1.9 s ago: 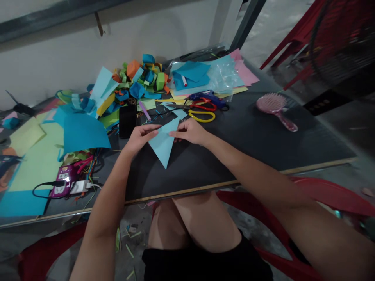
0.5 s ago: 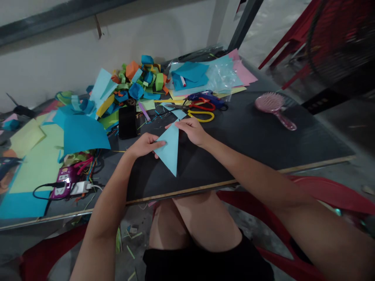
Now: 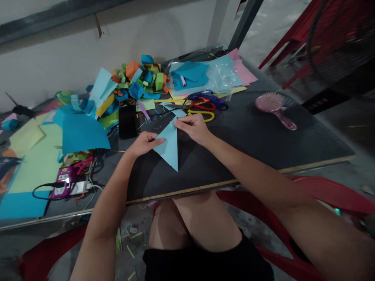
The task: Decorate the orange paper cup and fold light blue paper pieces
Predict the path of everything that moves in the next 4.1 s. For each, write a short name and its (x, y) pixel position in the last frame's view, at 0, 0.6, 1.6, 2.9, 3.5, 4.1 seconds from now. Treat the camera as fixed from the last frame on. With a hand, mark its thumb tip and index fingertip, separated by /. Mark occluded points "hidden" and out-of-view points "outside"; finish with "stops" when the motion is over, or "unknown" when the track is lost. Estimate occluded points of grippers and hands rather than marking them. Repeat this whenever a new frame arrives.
light blue folded paper triangle: (169, 145) (170, 146) (171, 146) (169, 145) (156, 134) (153, 131)
left hand: (167, 142)/(162, 148) (166, 140)/(163, 146) (168, 138)/(166, 142) (163, 130)/(162, 136) (148, 122)/(149, 126) (140, 118)/(142, 123)
right hand: (173, 124)/(174, 130) (173, 122)/(173, 124) (170, 124)/(175, 129) (165, 133)/(172, 137) (165, 143)/(176, 145) (167, 132)/(172, 138)

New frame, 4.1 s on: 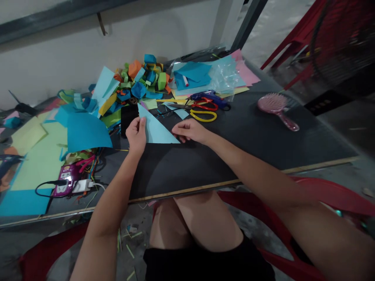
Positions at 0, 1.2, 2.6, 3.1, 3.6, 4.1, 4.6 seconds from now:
light blue folded paper triangle: (155, 130) (168, 135) (167, 131) (168, 134) (167, 143) (166, 143) (160, 136)
left hand: (143, 117)/(145, 122) (163, 132)/(160, 135) (170, 137)/(172, 135) (162, 126)/(164, 130) (168, 131)/(168, 131) (167, 130)/(168, 131) (156, 123)/(158, 124)
right hand: (171, 131)/(174, 137) (178, 129)/(167, 123) (169, 130)/(172, 131) (168, 134)/(171, 132) (166, 138)/(172, 138) (166, 138)/(172, 140) (166, 140)/(168, 131)

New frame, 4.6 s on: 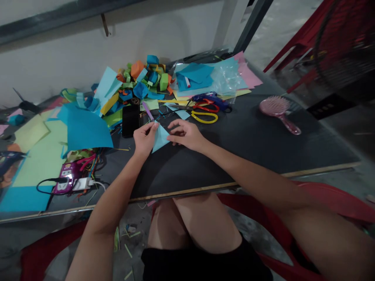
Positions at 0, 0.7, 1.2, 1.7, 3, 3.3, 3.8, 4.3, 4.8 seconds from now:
light blue folded paper triangle: (161, 137) (161, 133) (157, 133) (163, 134) (164, 130) (165, 126) (167, 133) (173, 132) (173, 130)
left hand: (157, 124)/(158, 124) (153, 121)/(155, 122) (149, 120)/(150, 121) (153, 121)/(154, 124) (152, 119)/(152, 125) (152, 120)/(152, 123) (164, 131)/(161, 136) (165, 133)/(165, 136) (166, 131)/(165, 131)
right hand: (167, 140)/(168, 132) (167, 134)/(174, 127) (166, 134)/(165, 132) (167, 132)/(168, 132) (163, 137)/(164, 137) (167, 134)/(168, 135) (171, 138)/(172, 139) (173, 126)/(171, 126) (177, 124)/(175, 124)

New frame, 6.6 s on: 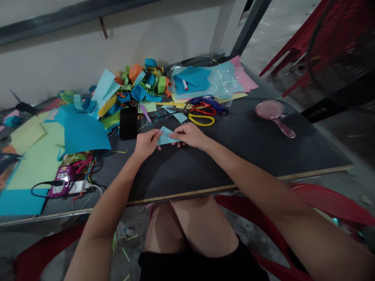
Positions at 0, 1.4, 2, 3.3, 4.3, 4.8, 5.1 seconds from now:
light blue folded paper triangle: (166, 137) (165, 135) (160, 132) (169, 138) (167, 126) stops
left hand: (162, 133)/(163, 137) (160, 131)/(160, 136) (154, 128)/(154, 134) (163, 135)/(163, 136) (166, 133)/(163, 126) (165, 134)/(163, 133) (164, 134)/(163, 134)
right hand: (166, 136)/(171, 142) (174, 141)/(176, 142) (172, 141)/(172, 141) (173, 133)/(177, 138) (172, 127)/(169, 126) (168, 132)/(164, 130) (169, 131)/(165, 132)

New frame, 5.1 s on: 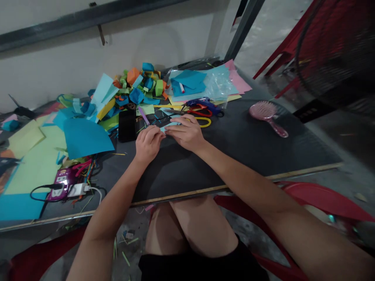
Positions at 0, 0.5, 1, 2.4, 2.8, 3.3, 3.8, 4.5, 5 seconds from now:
light blue folded paper triangle: (167, 127) (166, 131) (166, 117) (158, 126) (147, 121) (147, 120) (163, 133) (164, 141) (165, 141)
left hand: (163, 135)/(162, 136) (162, 136)/(162, 136) (155, 130)/(147, 120) (154, 128)/(148, 139) (144, 125)/(145, 131) (145, 124)/(146, 129) (159, 134)/(156, 140) (156, 131)/(156, 131) (153, 129)/(156, 131)
right hand: (167, 132)/(163, 134) (171, 129)/(168, 131) (170, 127)/(172, 130) (164, 143)/(171, 147) (165, 147)/(170, 150) (165, 146)/(169, 149) (166, 136)/(175, 139) (167, 141)/(177, 144) (168, 139)/(178, 141)

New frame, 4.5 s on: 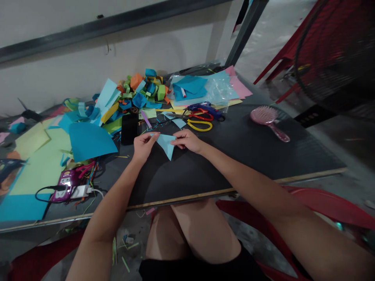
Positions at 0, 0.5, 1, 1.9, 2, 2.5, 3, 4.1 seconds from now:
light blue folded paper triangle: (166, 144) (167, 144) (168, 131) (163, 130) (163, 130) (169, 136) (170, 136) (168, 132)
left hand: (158, 134)/(158, 134) (155, 132)/(158, 135) (165, 145)/(158, 125) (164, 142)/(165, 143) (164, 143)/(166, 143) (169, 145)/(170, 146) (166, 143)/(166, 144) (163, 142)/(170, 133)
right hand: (169, 144)/(179, 147) (170, 143)/(179, 145) (170, 133)/(180, 139) (175, 134)/(173, 132) (174, 137)/(171, 137) (175, 143)/(174, 144) (186, 132)/(185, 133) (171, 140)/(177, 143)

